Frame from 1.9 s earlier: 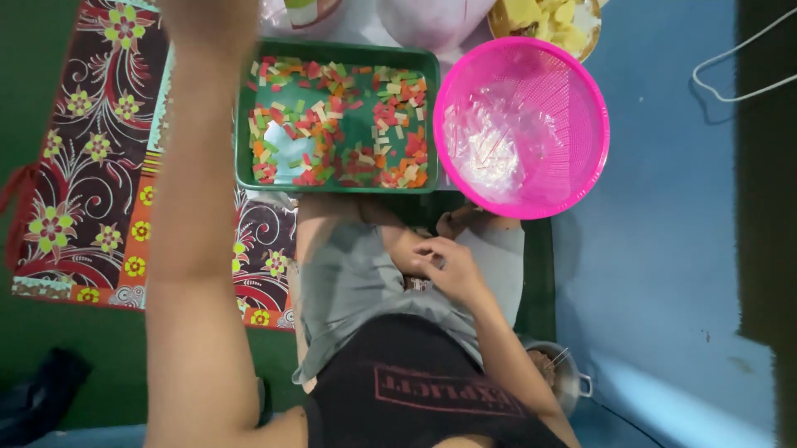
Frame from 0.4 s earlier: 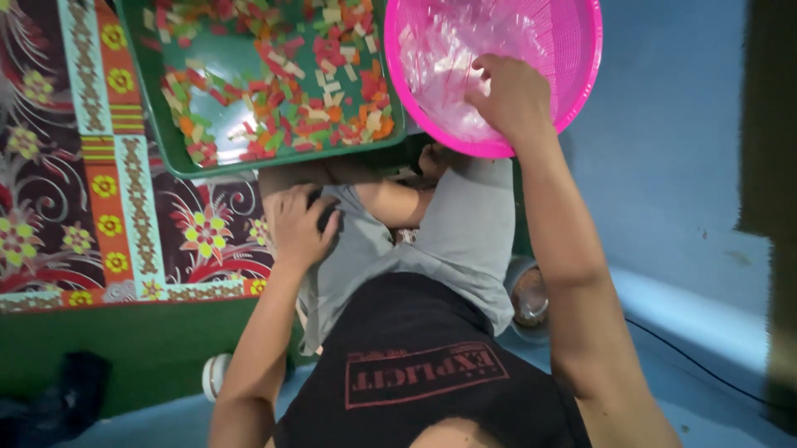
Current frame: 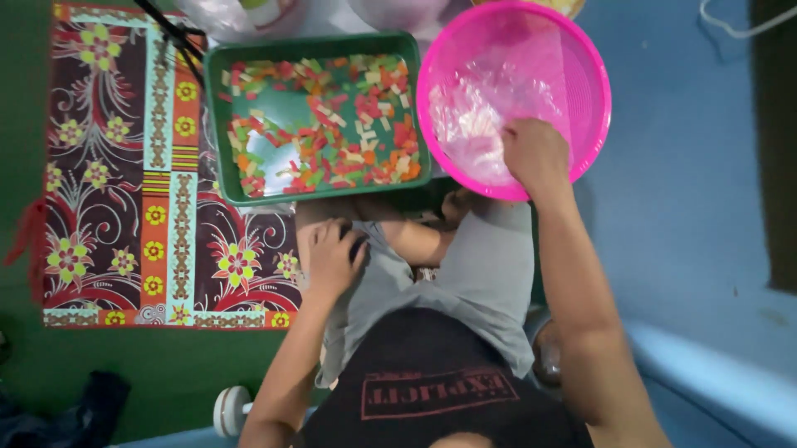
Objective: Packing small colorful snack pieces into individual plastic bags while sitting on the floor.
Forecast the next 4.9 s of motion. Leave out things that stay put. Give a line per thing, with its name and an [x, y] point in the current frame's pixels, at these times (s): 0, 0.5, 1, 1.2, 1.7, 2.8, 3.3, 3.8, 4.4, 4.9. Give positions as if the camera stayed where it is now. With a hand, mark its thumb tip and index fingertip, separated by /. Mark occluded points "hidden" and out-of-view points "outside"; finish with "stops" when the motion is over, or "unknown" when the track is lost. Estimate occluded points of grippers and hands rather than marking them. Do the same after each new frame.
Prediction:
small clear plastic bag: [504, 133] [436, 223] [403, 235] [402, 242] [393, 245] [276, 222] [290, 171] [300, 171] [308, 169] [309, 167]
left hand: [367, 245]/[362, 236] [390, 250]/[381, 211] [391, 249]/[388, 244] [402, 258]/[398, 251] [389, 242]/[386, 241] [275, 234]/[270, 226] [290, 185]/[287, 177] [295, 182]/[295, 175] [305, 178]/[291, 155] [310, 175]/[292, 152]
right hand: [508, 135]/[508, 133] [445, 221]/[439, 212] [401, 247]/[415, 238] [401, 252]/[409, 243] [399, 247]/[403, 242] [346, 167]/[350, 167] [352, 154]/[348, 140] [348, 151]/[342, 134] [331, 151]/[325, 128] [319, 162]/[302, 149]

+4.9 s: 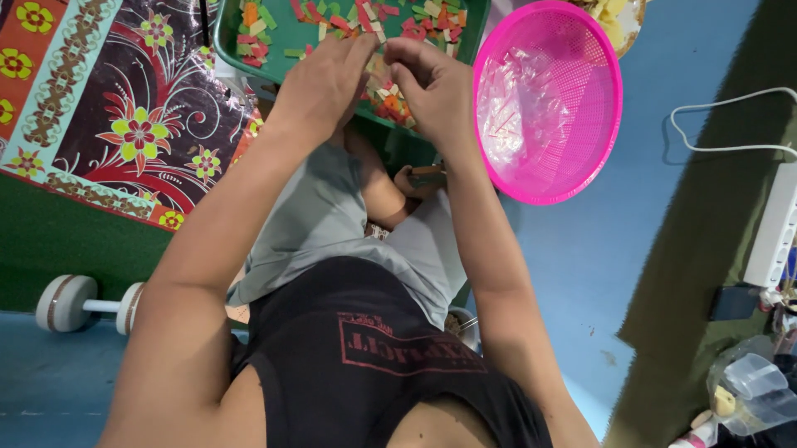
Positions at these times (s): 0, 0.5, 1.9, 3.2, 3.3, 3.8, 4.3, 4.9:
small clear plastic bag: [379, 68] [391, 100] outside hidden hidden hidden hidden hidden
pile of colorful snack pieces: [361, 27] [361, 27] [361, 27] [404, 57] [416, 64] [400, 55] [387, 49] [395, 61]
left hand: [367, 76]/[370, 41] [377, 104]/[382, 101] [348, 157]/[352, 140] [405, 2]/outside outside/[402, 3] [352, 14]/outside outside outside
right hand: [395, 69]/[389, 44] [400, 109]/[401, 86] outside [443, 213]/[480, 213] stops

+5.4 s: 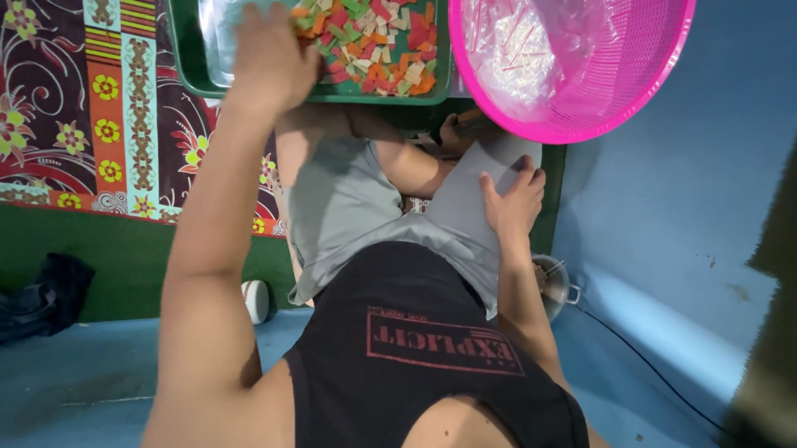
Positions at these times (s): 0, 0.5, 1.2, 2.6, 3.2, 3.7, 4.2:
small clear plastic bag: hidden hidden hidden hidden hidden [528, 78] [545, 85]
pile of colorful snack pieces: [370, 44] [386, 50] [384, 56] [364, 31] stops
left hand: [311, 49]/[287, 7] outside [365, 19]/[345, 3] unknown
right hand: [484, 177]/[528, 159] [485, 176]/[528, 158] [487, 174]/[530, 157] [492, 172]/[531, 157] [568, 116]/[586, 104] [532, 81]/[531, 77] [540, 91]/[554, 86]

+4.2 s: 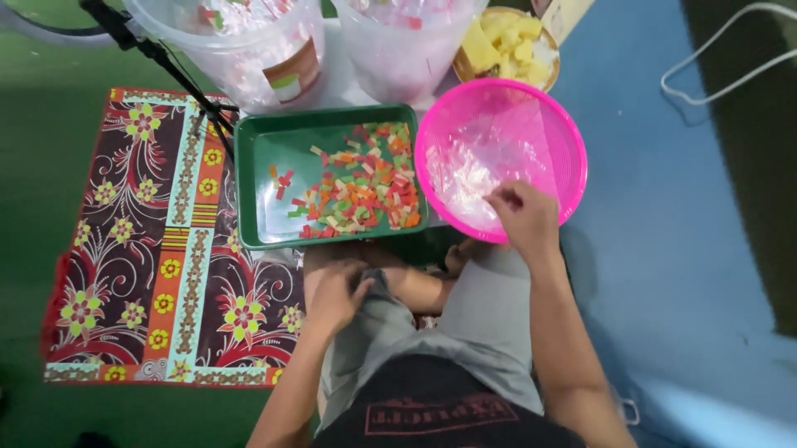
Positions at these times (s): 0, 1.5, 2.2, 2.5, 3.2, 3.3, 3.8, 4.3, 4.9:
small clear plastic bag: [487, 199] [412, 272] [402, 280] [402, 292] [355, 268] [354, 266] [324, 212] [339, 215] [342, 215]
green snack piece: hidden hidden hidden hidden hidden hidden [366, 197] [340, 210] hidden
left hand: [371, 283]/[362, 265] [412, 288]/[409, 283] [396, 292]/[394, 290] [397, 302]/[387, 309] [345, 279]/[345, 271] [343, 280]/[343, 271] [323, 226]/[316, 215] [342, 226]/[332, 209] [343, 224]/[330, 208]
right hand: [485, 204]/[494, 199] [416, 280]/[417, 273] [409, 289]/[411, 287] [411, 294]/[417, 291] [359, 208]/[354, 194] [359, 207]/[356, 198] [366, 205]/[366, 197] [355, 211]/[345, 202] [385, 210]/[384, 207]

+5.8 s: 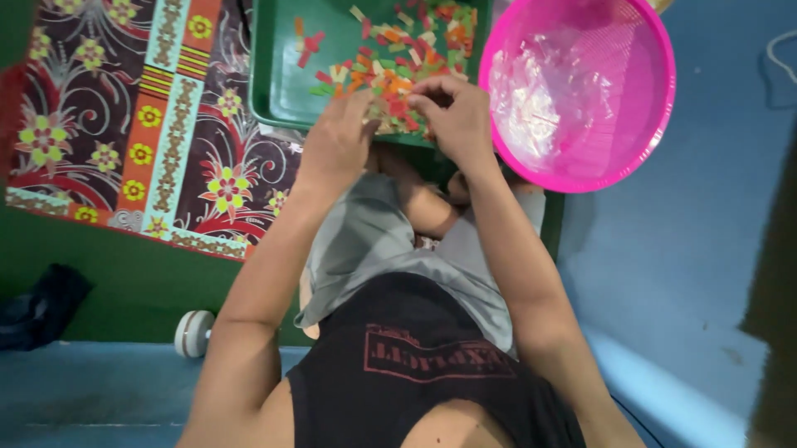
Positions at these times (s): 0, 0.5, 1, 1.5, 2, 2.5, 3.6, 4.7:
small clear plastic bag: [387, 109] [383, 113] [405, 135] [409, 169] [410, 177] [438, 144] hidden hidden
small clear plastic bag: hidden hidden hidden hidden hidden hidden [532, 139] [433, 203]
red snack piece: [405, 97] [394, 110] hidden hidden hidden hidden hidden hidden
left hand: [376, 125]/[372, 94] [376, 126]/[374, 97] [391, 134]/[396, 135] [405, 167]/[407, 155] [400, 173]/[405, 172] [405, 178]/[398, 147] [407, 206]/[407, 192] [422, 203]/[421, 182]
right hand: [414, 100]/[415, 94] [399, 120]/[398, 101] [408, 144]/[411, 135] [416, 166]/[414, 164] [417, 173]/[419, 173] [465, 136]/[472, 131] [523, 147]/[540, 124] [444, 197]/[435, 196]

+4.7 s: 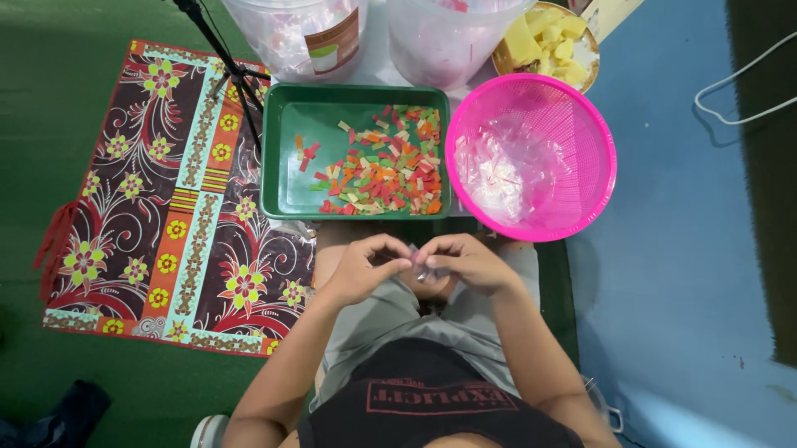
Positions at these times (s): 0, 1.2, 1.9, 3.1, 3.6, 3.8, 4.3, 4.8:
small clear plastic bag: [421, 263] [414, 246] [408, 259] [409, 263] [366, 239] [365, 240] [361, 237] [355, 208]
green snack piece: hidden hidden hidden hidden hidden hidden [380, 198] [363, 202]
left hand: [411, 264]/[409, 246] [399, 259]/[399, 254] [409, 271]/[405, 266] [395, 276]/[396, 270] [364, 249]/[364, 240] [362, 251]/[362, 243] [359, 245]/[358, 239] [358, 214]/[350, 198]
right hand: [429, 256]/[422, 256] [411, 255]/[425, 249] [410, 261]/[411, 254] [417, 266]/[418, 260] [399, 202]/[393, 176] [390, 202]/[388, 181] [386, 196]/[386, 194] [372, 205]/[372, 198]

